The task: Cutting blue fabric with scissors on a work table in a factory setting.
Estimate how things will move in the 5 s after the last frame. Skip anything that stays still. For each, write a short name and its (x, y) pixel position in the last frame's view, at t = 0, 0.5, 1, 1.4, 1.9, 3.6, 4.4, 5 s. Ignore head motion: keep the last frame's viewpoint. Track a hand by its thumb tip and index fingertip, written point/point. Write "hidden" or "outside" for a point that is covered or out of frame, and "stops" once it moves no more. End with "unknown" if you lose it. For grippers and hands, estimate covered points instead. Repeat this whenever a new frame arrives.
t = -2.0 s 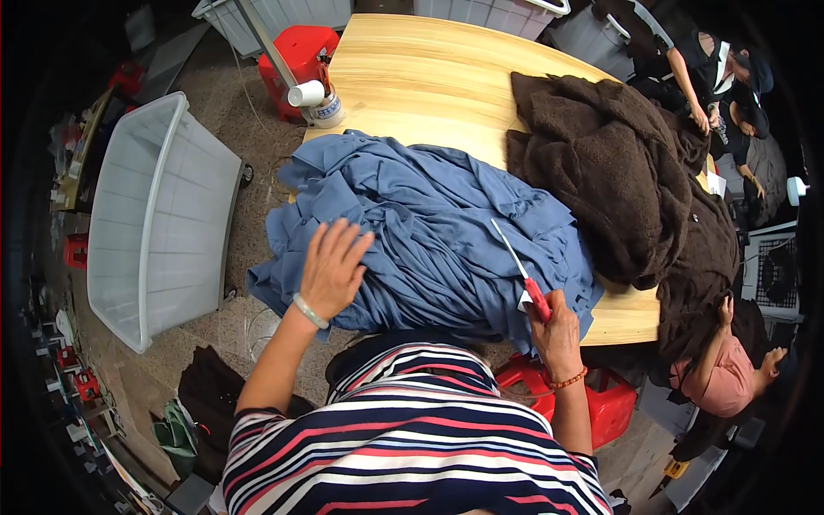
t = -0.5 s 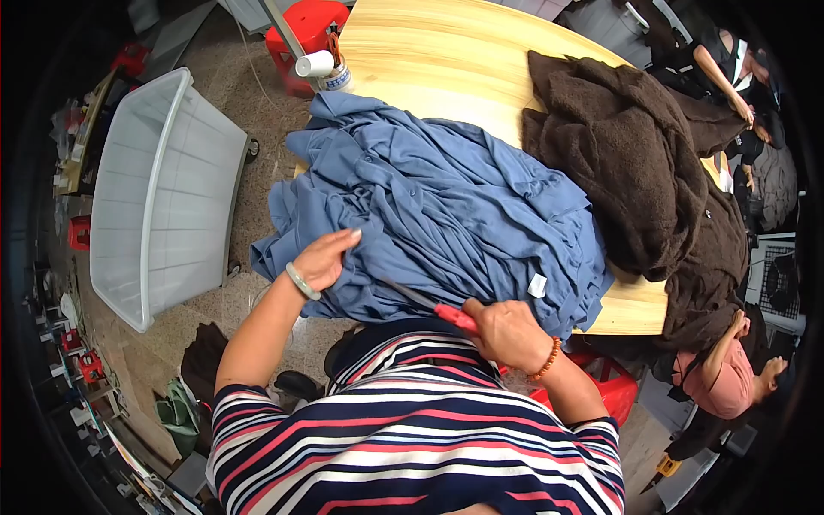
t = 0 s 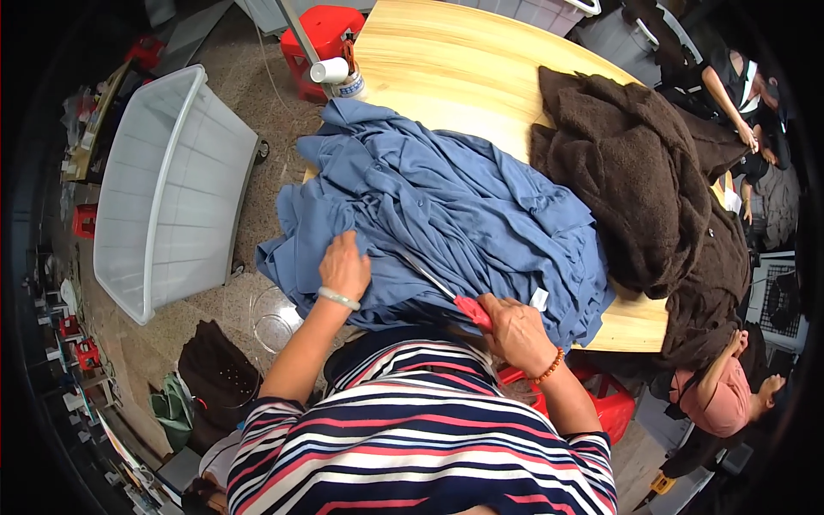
red-handled scissors: (456, 299) (422, 292) (415, 286) (434, 298) (460, 276) (483, 286) (439, 324) (400, 320)
blue polo shirt: (425, 257) (425, 257) (425, 258) (427, 258) (460, 244) (428, 267) stops
left hand: (368, 250)/(350, 238) (358, 254)/(361, 251) (365, 274)/(369, 264) (353, 270)/(355, 265) (361, 208)/(358, 200) (319, 270)/(308, 247) (368, 266)/(363, 267) (331, 293)/(322, 283)
right hand: (485, 328)/(485, 306) (452, 315)/(459, 298) (451, 302)/(457, 292) (469, 319)/(467, 300) (482, 304)/(485, 286) (501, 314)/(503, 296) (472, 341)/(473, 326) (447, 332)/(444, 319)

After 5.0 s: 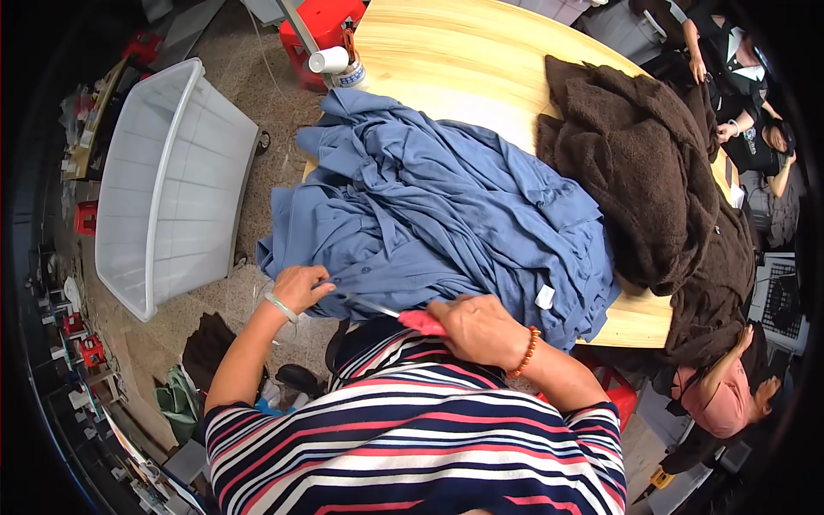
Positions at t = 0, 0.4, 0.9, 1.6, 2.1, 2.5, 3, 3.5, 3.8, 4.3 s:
red-handled scissors: (402, 317) (471, 290) (431, 274) (522, 202) (527, 210) (496, 156) (542, 150) (595, 151) (560, 160) (503, 154)
blue polo shirt: hidden hidden hidden (458, 161) (458, 161) (445, 156) (442, 174) (459, 174) (451, 172) (448, 182)
left hand: (332, 288)/(322, 278) (396, 226)/(382, 223) (374, 244)/(374, 243) (375, 200)/(370, 169) (345, 246)/(352, 223) (389, 137)/(397, 113) (348, 215)/(349, 206) (389, 203)/(383, 189) (396, 179)/(381, 180) (394, 207)/(380, 209)
right hand: (449, 329)/(446, 316) (497, 318)/(493, 298) (461, 293)/(466, 279) (523, 233)/(529, 226) (537, 240)/(539, 230) (509, 177)/(509, 155) (551, 172)/(551, 165) (592, 178)/(596, 164) (569, 186)/(567, 170) (519, 179)/(515, 157)

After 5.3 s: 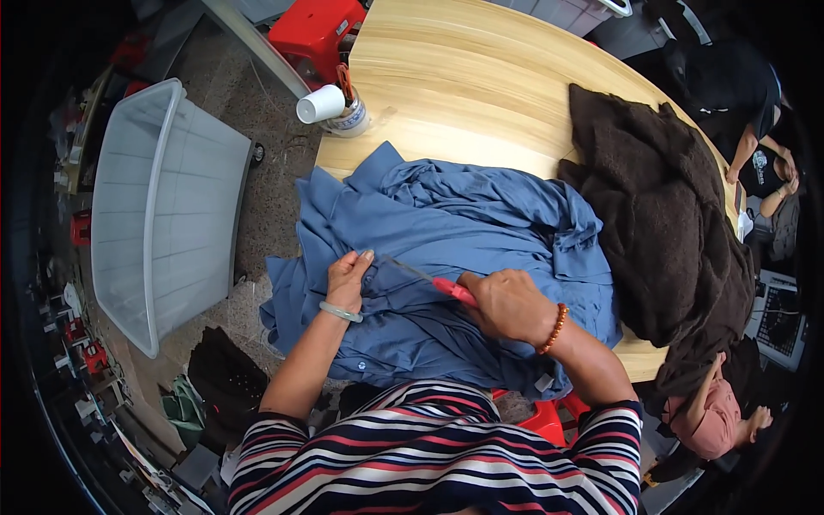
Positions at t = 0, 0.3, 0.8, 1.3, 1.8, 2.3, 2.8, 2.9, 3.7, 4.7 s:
red-handled scissors: (435, 282) (436, 294) (452, 295) (414, 318) (453, 285) (468, 261) (544, 166) (539, 170) (547, 306) (503, 299)
blue polo shirt: hidden hidden hidden hidden hidden hidden (467, 181) (461, 178) (476, 256) (488, 237)
left hand: (371, 252)/(374, 257) (371, 254)/(372, 262) (355, 266)/(347, 264) (334, 224)/(341, 225) (359, 262)/(364, 263) (360, 306)/(348, 233) (390, 177)/(388, 157) (381, 175)/(383, 164) (408, 305)/(404, 284) (440, 223)/(426, 238)
right hand: (470, 303)/(474, 286) (472, 312)/(475, 295) (484, 319)/(482, 296) (455, 332)/(456, 314) (486, 313)/(482, 289) (493, 290)/(491, 270) (543, 199)/(551, 180) (545, 199)/(550, 188) (564, 330)/(561, 313) (528, 329)/(527, 306)

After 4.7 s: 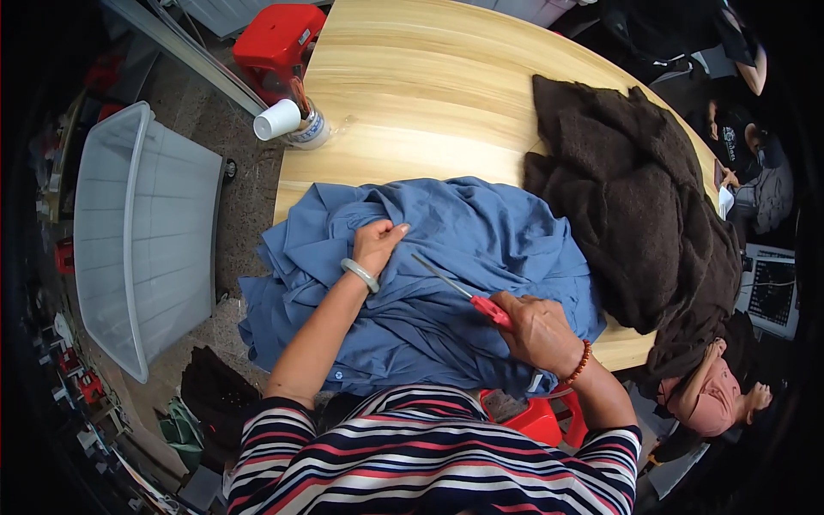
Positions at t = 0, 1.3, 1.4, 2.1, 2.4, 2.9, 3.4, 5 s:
red-handled scissors: (474, 300) (493, 276) (494, 279) (433, 297) (455, 297) (483, 288) (429, 298) (475, 266)
blue polo shirt: (457, 238) (478, 164) (470, 150) (470, 150) (470, 150) hidden hidden hidden
blue polo shirt: hidden (418, 255) (418, 255) (409, 251) (412, 209) (433, 76) stops
blue polo shirt: hidden hidden hidden hidden (383, 278) (407, 276) (405, 280) (484, 199)
left hand: (408, 227)/(396, 243) (470, 81)/(462, 57) (419, 156)/(405, 147) (337, 273)/(334, 266) (353, 109)/(351, 99) (359, 262)/(353, 243) (351, 283)/(348, 273) (506, 103)/(498, 84)
right hand: (502, 328)/(499, 306) (512, 304)/(516, 288) (513, 306)/(517, 290) (467, 315)/(468, 298) (487, 320)/(482, 299) (507, 311)/(509, 295) (466, 320)/(463, 300) (495, 294)/(499, 280)

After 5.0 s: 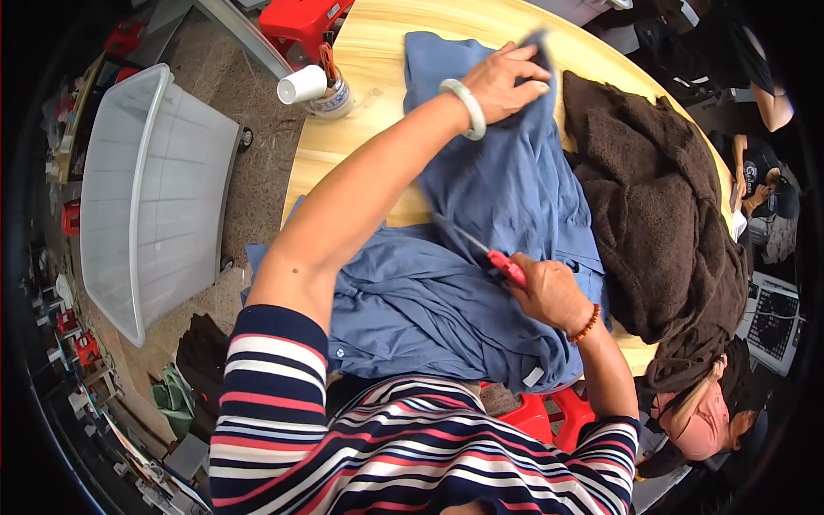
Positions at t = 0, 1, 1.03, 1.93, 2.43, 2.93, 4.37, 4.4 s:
red-handled scissors: (492, 255) (534, 228) (535, 229) (532, 237) (491, 239) (500, 235) (444, 257) (450, 249)
blue polo shirt: (509, 187) (498, 155) stops
blue polo shirt: (412, 270) (412, 270) (412, 270) (459, 231) (457, 234) (456, 231) (473, 192) (483, 188)
left hand: (540, 93)/(532, 74) (349, 195)/(335, 163) (365, 212)/(346, 171) (392, 177)/(397, 190) (417, 182)/(412, 186) (418, 208)/(411, 208) (426, 119)/(427, 118) (455, 93)/(457, 89)
right hand: (509, 286)/(515, 271) (536, 264)/(540, 248) (538, 265)/(542, 249) (535, 268)/(545, 255) (503, 268)/(521, 259) (510, 263)/(521, 251) (470, 285)/(473, 263) (477, 277)/(480, 254)

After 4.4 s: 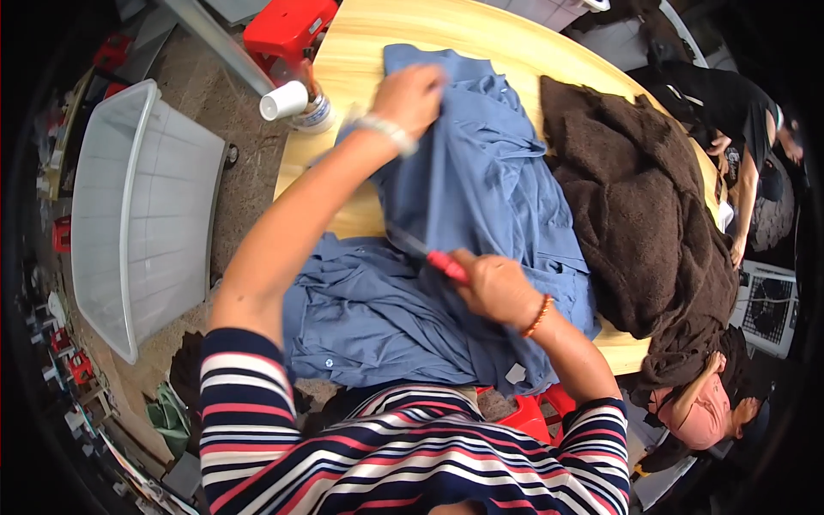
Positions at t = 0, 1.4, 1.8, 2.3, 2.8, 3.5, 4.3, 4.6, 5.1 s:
red-handled scissors: (430, 256) (464, 285) (469, 287) (439, 345) (460, 315) (471, 293) (460, 286) (451, 282) (461, 279)
blue polo shirt: (386, 322) (391, 319) (390, 319) (399, 319) (401, 322) (407, 314) (403, 316) (395, 317) (401, 313)
left hand: (427, 101)/(429, 98) (384, 272)/(372, 279) (395, 261)/(396, 263) (378, 271)/(379, 275) (417, 264)/(389, 271) (398, 251)/(398, 250) (394, 262)/(385, 264) (374, 245)/(372, 248) (378, 212)/(357, 212)
right hand: (458, 282)/(460, 259) (492, 307)/(476, 279) (496, 313)/(483, 286) (472, 356)/(475, 339) (485, 336)/(482, 314) (492, 316)/(488, 295) (485, 311)/(488, 294) (479, 305)/(484, 289) (482, 302)/(483, 284)

